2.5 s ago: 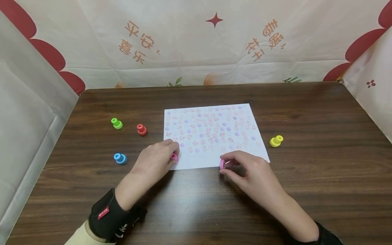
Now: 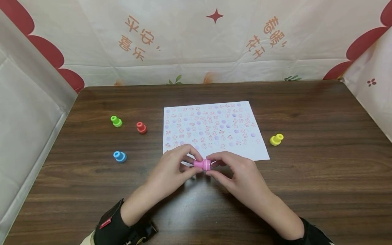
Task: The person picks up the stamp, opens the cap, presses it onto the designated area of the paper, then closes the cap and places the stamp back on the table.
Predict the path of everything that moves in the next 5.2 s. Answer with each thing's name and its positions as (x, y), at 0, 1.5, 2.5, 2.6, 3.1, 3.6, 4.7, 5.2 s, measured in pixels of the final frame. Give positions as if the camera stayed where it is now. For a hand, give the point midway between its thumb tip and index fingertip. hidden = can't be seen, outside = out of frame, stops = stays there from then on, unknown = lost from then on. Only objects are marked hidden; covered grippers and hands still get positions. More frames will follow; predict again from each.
pink stamp: (202, 165) (212, 163) (232, 148) (236, 146) (252, 137) (265, 131) (294, 127) (297, 128)
pink stamp cap: (208, 165) (219, 165) (240, 150) (244, 148) (259, 140) (270, 135) (289, 130) (291, 131)
left hand: (208, 166) (204, 163) (179, 149) (177, 148) (162, 144) (152, 141) (128, 144) (128, 148)
right hand: (213, 168) (217, 168) (238, 151) (241, 149) (256, 138) (271, 132) (301, 126) (304, 128)

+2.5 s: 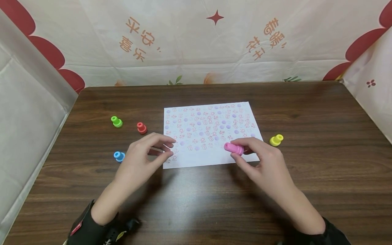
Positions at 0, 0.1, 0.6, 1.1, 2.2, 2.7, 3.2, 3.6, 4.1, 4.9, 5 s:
pink stamp: (233, 148) (236, 146) (252, 137) (265, 131) (294, 127) (296, 129) (297, 132) (294, 136) (290, 139) stops
pink stamp cap: (241, 150) (244, 148) (259, 140) (270, 135) (289, 130) (291, 131) (291, 134) (288, 137) (286, 141) stops
left hand: (180, 149) (177, 148) (163, 144) (153, 141) (128, 144) (128, 148) (128, 152) (128, 153) (129, 154) stops
right hand: (238, 151) (241, 149) (256, 138) (271, 132) (301, 126) (304, 128) (305, 133) (302, 137) (297, 140) stops

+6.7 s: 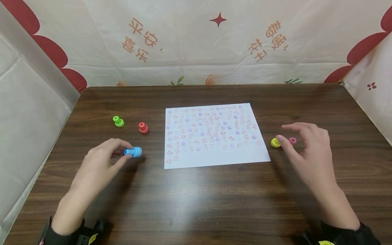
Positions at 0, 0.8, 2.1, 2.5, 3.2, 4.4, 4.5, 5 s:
blue stamp: (133, 152) (159, 152) (193, 158) (197, 162) (200, 166) (202, 166) (202, 166) (174, 151)
blue stamp cap: (139, 152) (165, 151) (199, 159) (204, 162) (207, 166) (209, 166) (209, 166) (233, 154)
left hand: (138, 153) (162, 154) (196, 160) (201, 164) (204, 167) (205, 168) (205, 168) (179, 154)
right hand: (287, 133) (259, 140) (225, 155) (215, 163) (211, 167) (214, 167) (214, 167) (239, 155)

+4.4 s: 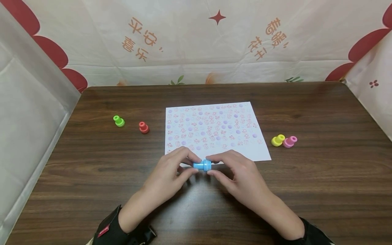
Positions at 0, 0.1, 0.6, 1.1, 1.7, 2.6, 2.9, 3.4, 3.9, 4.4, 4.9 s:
blue stamp: (202, 165) (202, 165) (174, 150) (172, 149) (176, 147) (182, 149) (182, 151) stops
blue stamp cap: (209, 165) (209, 165) (233, 153) (229, 157) (227, 158) (226, 159) stops
left hand: (205, 167) (205, 167) (179, 153) (176, 150) (181, 149) (190, 150) (190, 151) (191, 153) stops
right hand: (214, 167) (214, 167) (239, 154) (235, 158) (233, 160) (231, 160) stops

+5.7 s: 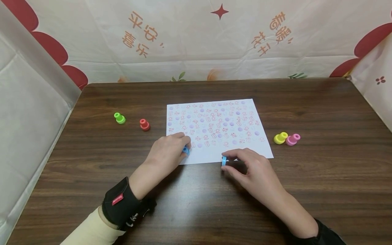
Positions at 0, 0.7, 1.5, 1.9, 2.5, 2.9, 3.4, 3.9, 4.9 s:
blue stamp: (186, 150) (186, 150) (186, 148) (193, 154) (203, 161) (206, 163) (206, 165) (206, 167) (223, 156)
blue stamp cap: (224, 161) (225, 161) (223, 161) (220, 161) (214, 162) (213, 163) (213, 165) (213, 168) (231, 158)
left hand: (194, 153) (194, 153) (194, 150) (201, 156) (210, 164) (212, 165) (213, 167) (213, 170) (194, 152)
right hand: (230, 163) (231, 163) (228, 163) (225, 162) (219, 165) (218, 165) (218, 167) (217, 169) (229, 159)

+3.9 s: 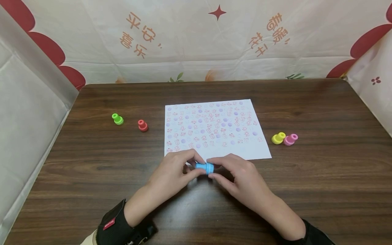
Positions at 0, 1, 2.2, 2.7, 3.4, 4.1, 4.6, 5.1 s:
blue stamp: (205, 167) (221, 156) (291, 128) (311, 127) (313, 131) (306, 139) (302, 142) (302, 142)
blue stamp cap: (211, 168) (229, 158) (289, 132) (304, 129) (307, 133) (300, 141) (298, 144) (297, 145)
red stamp: (143, 125) (143, 125) (143, 125) (143, 125) (142, 130) (140, 135) stops
left hand: (212, 170) (192, 152) (154, 127) (151, 129) (147, 132) (146, 135) stops
right hand: (215, 170) (227, 159) (293, 126) (314, 124) (318, 130) (311, 138) (308, 142) (308, 141)

